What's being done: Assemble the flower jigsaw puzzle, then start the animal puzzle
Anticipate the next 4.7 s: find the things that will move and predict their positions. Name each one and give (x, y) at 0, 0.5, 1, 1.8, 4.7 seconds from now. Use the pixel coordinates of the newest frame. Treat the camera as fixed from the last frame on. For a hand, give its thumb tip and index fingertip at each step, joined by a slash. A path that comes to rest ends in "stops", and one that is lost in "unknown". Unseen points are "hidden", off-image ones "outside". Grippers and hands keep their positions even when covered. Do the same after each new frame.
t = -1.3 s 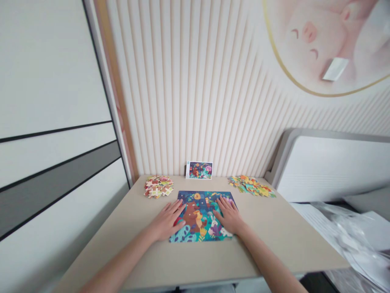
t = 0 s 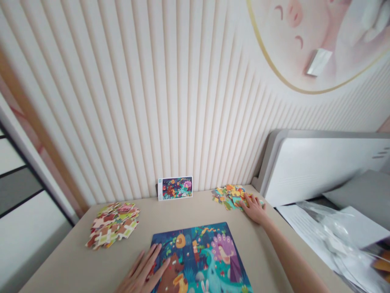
assembled dark blue jigsaw puzzle: (196, 262) (215, 263) (234, 265) (238, 281) (238, 281)
pile of yellow and teal puzzle pieces: (234, 196) (225, 200) (217, 204) (216, 209) (217, 210)
right hand: (241, 201)/(246, 194) (231, 211)/(234, 202) (221, 220)/(221, 208) (210, 197)/(212, 190) outside/(301, 284)

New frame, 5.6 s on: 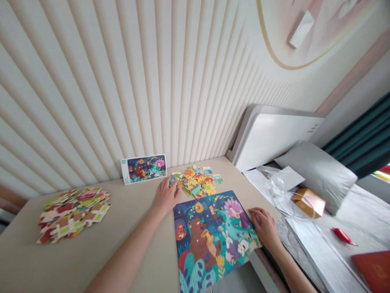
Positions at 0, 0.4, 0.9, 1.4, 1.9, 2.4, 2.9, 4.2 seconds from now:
pile of yellow and teal puzzle pieces: (196, 181) (196, 181) (199, 182) (195, 183) (181, 186) (163, 193) (154, 201) (148, 206)
left hand: (179, 189)/(178, 181) (194, 205)/(199, 193) (199, 204)/(198, 184) (188, 194)/(185, 180) (169, 201)/(167, 184) (150, 211)/(150, 197) (150, 212)/(141, 199) (208, 259)/(213, 228)
right hand: (253, 216)/(249, 212) (252, 213)/(248, 209) (247, 203)/(244, 197) (207, 190)/(208, 176) (192, 191)/(193, 176) (172, 192)/(174, 178) (157, 193)/(163, 181) (245, 232)/(239, 212)

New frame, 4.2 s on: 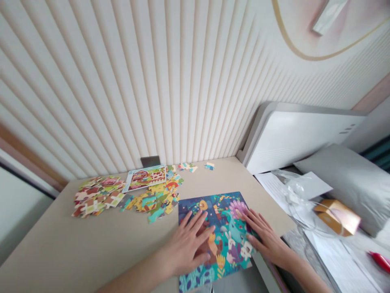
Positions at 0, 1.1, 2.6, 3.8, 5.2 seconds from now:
assembled dark blue jigsaw puzzle: (216, 231) (220, 210) (219, 205) stops
left hand: (207, 256)/(214, 227) (220, 220)/(219, 200) (255, 240)/(256, 221) (253, 238)/(250, 225) (252, 237)/(252, 221)
right hand: (250, 237)/(244, 215) (249, 216)/(244, 200) (267, 223)/(257, 214) (263, 226)/(254, 216) (267, 228)/(258, 216)

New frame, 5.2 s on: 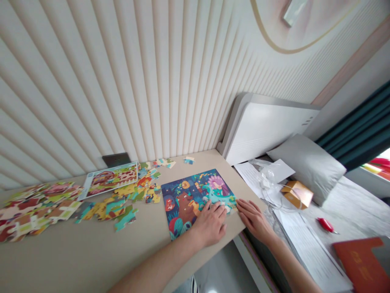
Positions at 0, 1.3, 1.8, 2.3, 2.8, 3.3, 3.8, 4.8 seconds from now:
assembled dark blue jigsaw puzzle: (197, 199) (201, 197) (206, 183) (206, 181) (204, 172) (205, 167) stops
left hand: (229, 226)/(229, 210) (188, 220)/(187, 197) (192, 202)/(192, 186) (194, 199)/(192, 183) (195, 191)/(191, 177) (194, 183)/(191, 171) (193, 181)/(190, 169) (189, 178)/(189, 171)
right hand: (243, 215)/(235, 204) (177, 165)/(178, 159) (150, 191)/(149, 182) (232, 193)/(231, 186) (227, 182)/(228, 177) (225, 176)/(226, 171) (225, 175)/(226, 169) (229, 169)/(230, 170)

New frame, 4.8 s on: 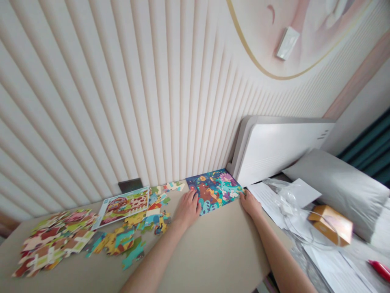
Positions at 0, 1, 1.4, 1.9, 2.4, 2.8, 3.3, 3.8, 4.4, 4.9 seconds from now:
pile of yellow and teal puzzle pieces: (132, 229) (132, 229) (132, 229) (132, 229) (132, 229) (145, 220) (148, 223) (149, 223) (141, 232) (132, 260)
folded puzzle reference picture card: (124, 207) (124, 207) (124, 207) (122, 206) (126, 197) (50, 208) (10, 231) (15, 228) (38, 227) (51, 227)
left hand: (200, 204)/(199, 196) (202, 212)/(201, 200) (156, 222)/(160, 217) (80, 247)/(93, 231) (98, 206)/(103, 206) outside outside outside outside outside
right hand: (241, 193)/(243, 193) (231, 194)/(232, 192) (195, 203)/(191, 197) (143, 206)/(137, 205) (154, 190)/(151, 183) (168, 196)/(170, 188) (169, 198)/(170, 191) (160, 203)/(161, 193) (132, 213)/(131, 203) (117, 253)/(109, 240)

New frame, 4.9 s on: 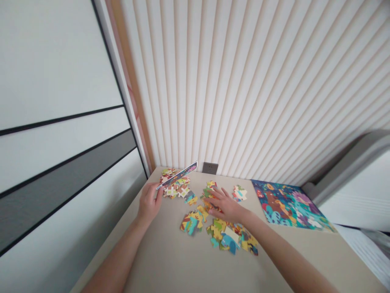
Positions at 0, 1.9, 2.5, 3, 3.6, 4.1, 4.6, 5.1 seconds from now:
pile of yellow and teal puzzle pieces: (219, 224) (224, 237) stops
folded puzzle reference picture card: (178, 176) (227, 195) (232, 193) (234, 195) (236, 184) (232, 204) (227, 196) (219, 172)
left hand: (161, 189)/(162, 186) (205, 187)/(206, 184) (209, 176)/(215, 179) (216, 185)/(217, 177) (215, 182)/(214, 176) (213, 179)/(215, 176) (213, 182)/(210, 173) (202, 189)/(205, 181)
right hand: (210, 212)/(203, 200) (235, 208)/(230, 202) (252, 201)/(249, 203) (253, 209)/(248, 205) (247, 204)/(244, 197) (257, 201)/(250, 202) (241, 205)/(238, 207) (230, 179)/(230, 182)

